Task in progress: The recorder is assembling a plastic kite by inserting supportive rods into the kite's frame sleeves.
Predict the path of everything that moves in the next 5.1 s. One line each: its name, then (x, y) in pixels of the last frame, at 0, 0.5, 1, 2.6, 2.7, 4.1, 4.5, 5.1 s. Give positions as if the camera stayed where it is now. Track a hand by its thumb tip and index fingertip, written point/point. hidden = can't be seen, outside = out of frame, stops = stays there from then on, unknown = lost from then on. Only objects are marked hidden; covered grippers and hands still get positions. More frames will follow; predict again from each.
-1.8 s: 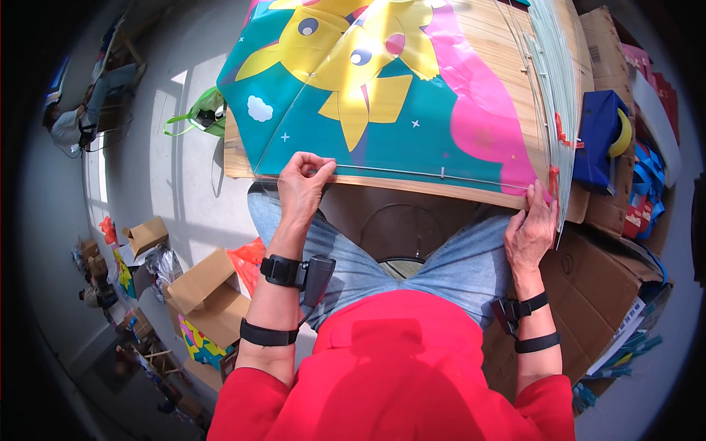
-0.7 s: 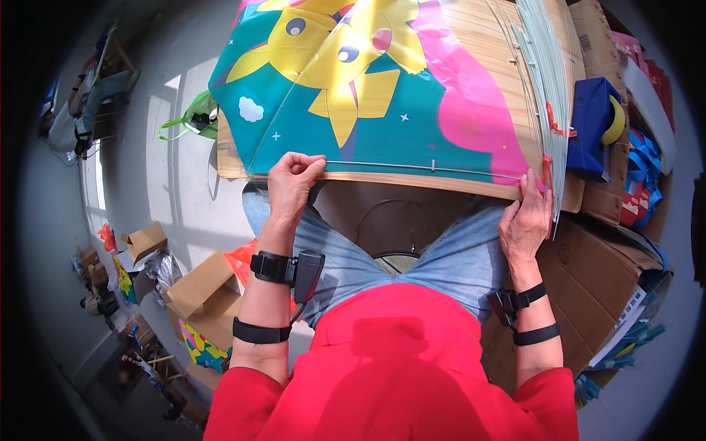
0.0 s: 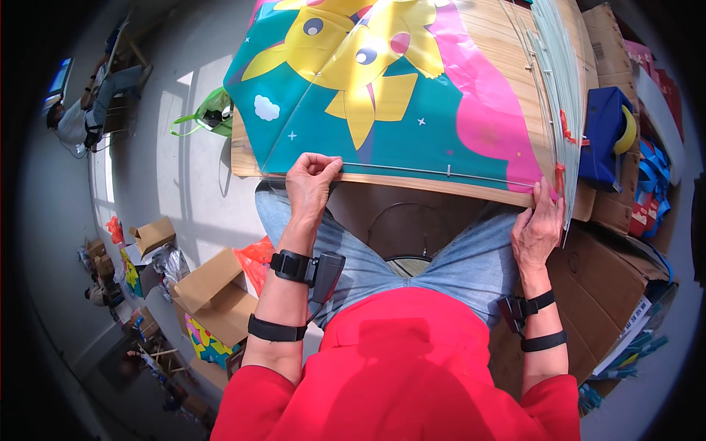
left hand: (339, 159)/(331, 160) (335, 159)/(327, 161) (334, 159)/(326, 160) (323, 164)/(320, 167) (323, 164)/(320, 167) (318, 166)/(313, 168) (320, 173)/(314, 174) (319, 165)/(317, 165)

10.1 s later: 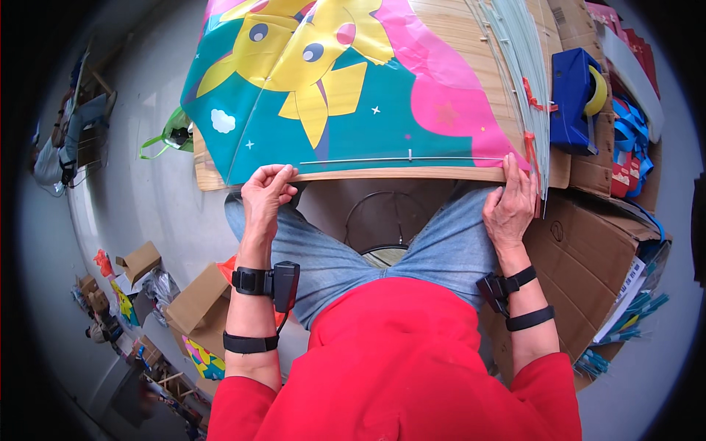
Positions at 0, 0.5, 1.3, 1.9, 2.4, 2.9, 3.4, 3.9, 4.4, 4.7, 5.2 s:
left hand: (288, 165)/(288, 168) (292, 164)/(291, 166) (291, 156)/(289, 161) (290, 157)/(289, 162) (290, 159)/(289, 165) (301, 162)/(289, 162) (300, 163)/(275, 154) (300, 164)/(275, 155) (300, 164)/(275, 156) (294, 164)/(287, 157) (294, 160)/(290, 159)

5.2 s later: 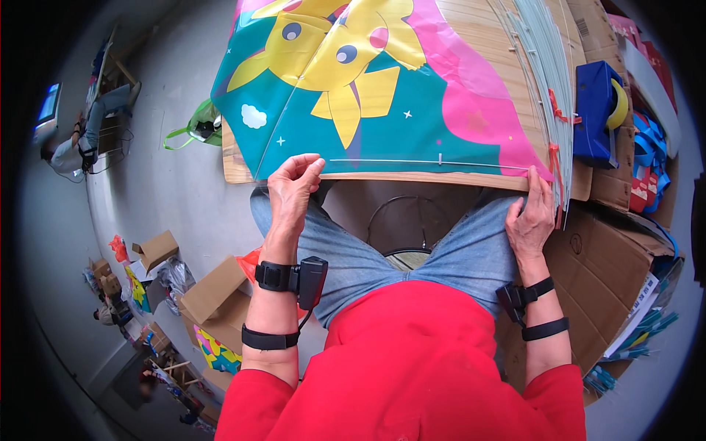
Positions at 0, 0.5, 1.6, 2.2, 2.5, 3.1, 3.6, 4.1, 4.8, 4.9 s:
left hand: (323, 159)/(319, 157) (321, 159)/(320, 161) (314, 158)/(317, 157) (316, 156)/(318, 162) (319, 158)/(319, 160) (334, 161)/(305, 153) (330, 163)/(300, 155) (322, 160)/(319, 160) stops

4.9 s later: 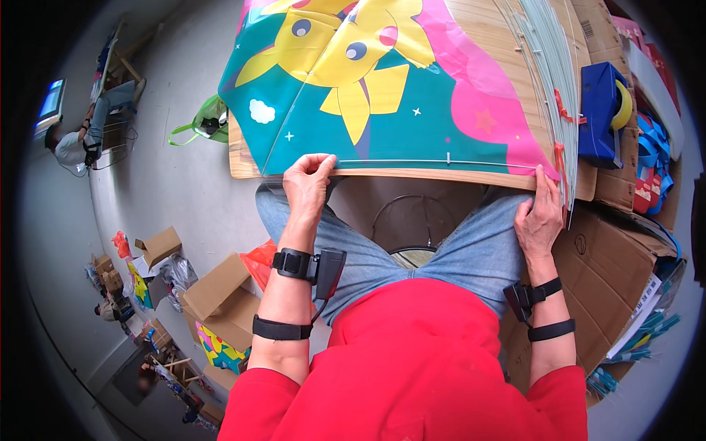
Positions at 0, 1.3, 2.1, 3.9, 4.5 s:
left hand: (334, 156)/(332, 159) (332, 156)/(318, 156) (342, 190)/(334, 157) (357, 153)/(327, 113) (337, 156)/(300, 120)
right hand: (536, 201)/(543, 164) (531, 200)/(541, 163) (534, 201)/(541, 164) (475, 180)/(503, 130) (489, 189)/(521, 145)

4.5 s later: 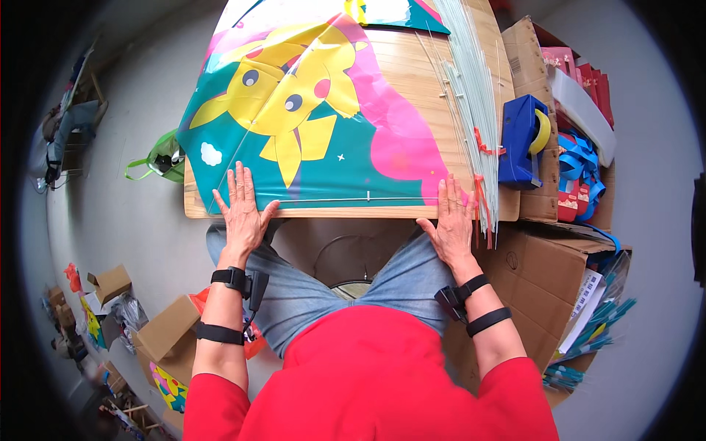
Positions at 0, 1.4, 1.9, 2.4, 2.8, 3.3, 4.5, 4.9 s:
piece of clear tape: hidden hidden hidden hidden (519, 171) (522, 188) (384, 200) (379, 197)
left hand: (277, 202)/(246, 168) (298, 232)/(264, 191) (295, 232)/(266, 194) (273, 233)/(253, 193) (311, 242)/(318, 204) (349, 265)/(372, 227) (344, 250)/(356, 235) (353, 237)/(365, 220)
right hand: (415, 224)/(442, 182) (393, 221)/(407, 174) (389, 221)/(409, 176) (423, 227)/(450, 198) (523, 167)/(524, 172) (528, 186)/(523, 188) (400, 206)/(384, 201) (393, 205)/(378, 199)

